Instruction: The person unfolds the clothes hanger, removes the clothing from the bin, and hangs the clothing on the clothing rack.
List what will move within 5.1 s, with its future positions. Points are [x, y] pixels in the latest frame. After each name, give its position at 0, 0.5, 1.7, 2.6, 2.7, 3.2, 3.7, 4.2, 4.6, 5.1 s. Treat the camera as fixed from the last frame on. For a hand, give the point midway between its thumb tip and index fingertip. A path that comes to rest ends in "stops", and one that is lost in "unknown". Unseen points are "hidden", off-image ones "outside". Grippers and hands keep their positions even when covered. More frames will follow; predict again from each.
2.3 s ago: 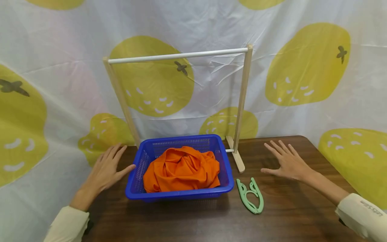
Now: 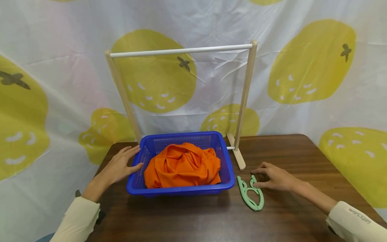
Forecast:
green folding clothes hanger: [252, 196] [252, 196] [254, 193] [251, 174] [250, 171] [247, 156] [244, 144] [236, 143] [228, 141] [217, 144]
right hand: [251, 176] [251, 176] [255, 173] [257, 157] [256, 155] [254, 143] [251, 131] [244, 129] [235, 128] [224, 129]

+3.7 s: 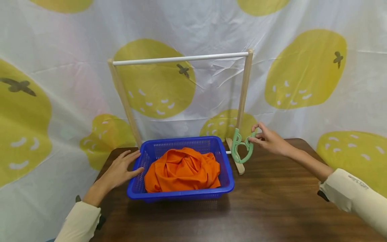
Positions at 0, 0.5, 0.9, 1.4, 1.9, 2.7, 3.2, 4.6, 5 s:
green folding clothes hanger: [242, 148] [235, 146] [226, 144] [216, 147] [204, 153] [192, 156] [185, 156] [181, 155] [181, 155]
left hand: [147, 158] [147, 158] [148, 158] [153, 156] [162, 152] [174, 147] [178, 144] [171, 145] [165, 148]
right hand: [249, 135] [242, 133] [234, 132] [223, 133] [211, 138] [199, 141] [192, 141] [193, 136] [195, 134]

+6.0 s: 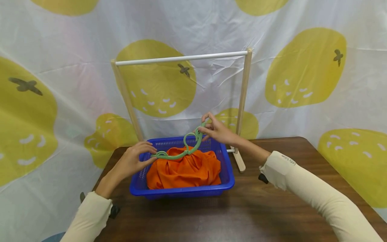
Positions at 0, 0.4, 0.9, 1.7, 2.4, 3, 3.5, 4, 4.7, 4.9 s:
green folding clothes hanger: [186, 151] [186, 150] [185, 150] [183, 150] [179, 146] [180, 144] [179, 142] [179, 141] [184, 142] [186, 143]
left hand: [161, 156] [161, 156] [166, 152] [167, 153] [163, 150] [164, 149] [164, 150] [164, 151] [169, 150] [171, 151]
right hand: [203, 126] [204, 125] [204, 125] [204, 125] [204, 134] [207, 143] [205, 146] [202, 147] [195, 143] [193, 142]

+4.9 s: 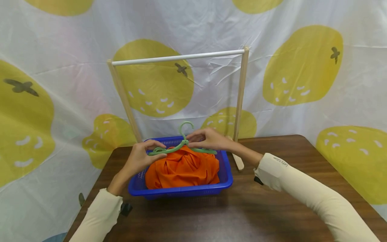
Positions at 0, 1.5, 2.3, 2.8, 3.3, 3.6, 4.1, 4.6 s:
left hand: [170, 151] [169, 145] [176, 146] [174, 146] [167, 140] [158, 137] [145, 143] [138, 152]
right hand: [191, 142] [189, 145] [187, 147] [186, 148] [186, 149] [187, 149] [189, 147] [190, 143]

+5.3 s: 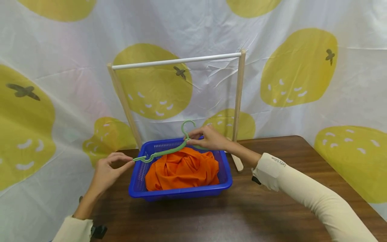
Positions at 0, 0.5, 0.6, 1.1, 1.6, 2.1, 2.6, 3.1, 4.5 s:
green folding clothes hanger: [187, 140] [185, 142] [184, 142] [183, 143] [181, 142] [175, 146] [172, 149] stops
left hand: [139, 159] [152, 156] [155, 156] [157, 157] [157, 156] [172, 151] stops
right hand: [189, 141] [187, 143] [186, 143] [187, 145] [194, 147] [188, 150] [191, 152] [194, 149] [195, 135]

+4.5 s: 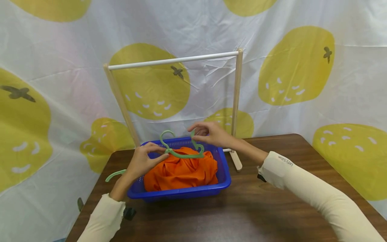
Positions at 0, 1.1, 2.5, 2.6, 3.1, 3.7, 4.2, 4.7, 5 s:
green folding clothes hanger: [169, 151] [158, 148] [170, 143] [172, 140] [177, 137] [186, 137] [200, 134] [215, 135] [216, 136]
left hand: [172, 152] [162, 150] [169, 148] [167, 149] [160, 152] [169, 150] [163, 150] [160, 152] [160, 153]
right hand: [193, 135] [212, 137] [203, 146] [205, 145] [208, 142] [190, 139] [203, 136] [216, 136] [217, 138]

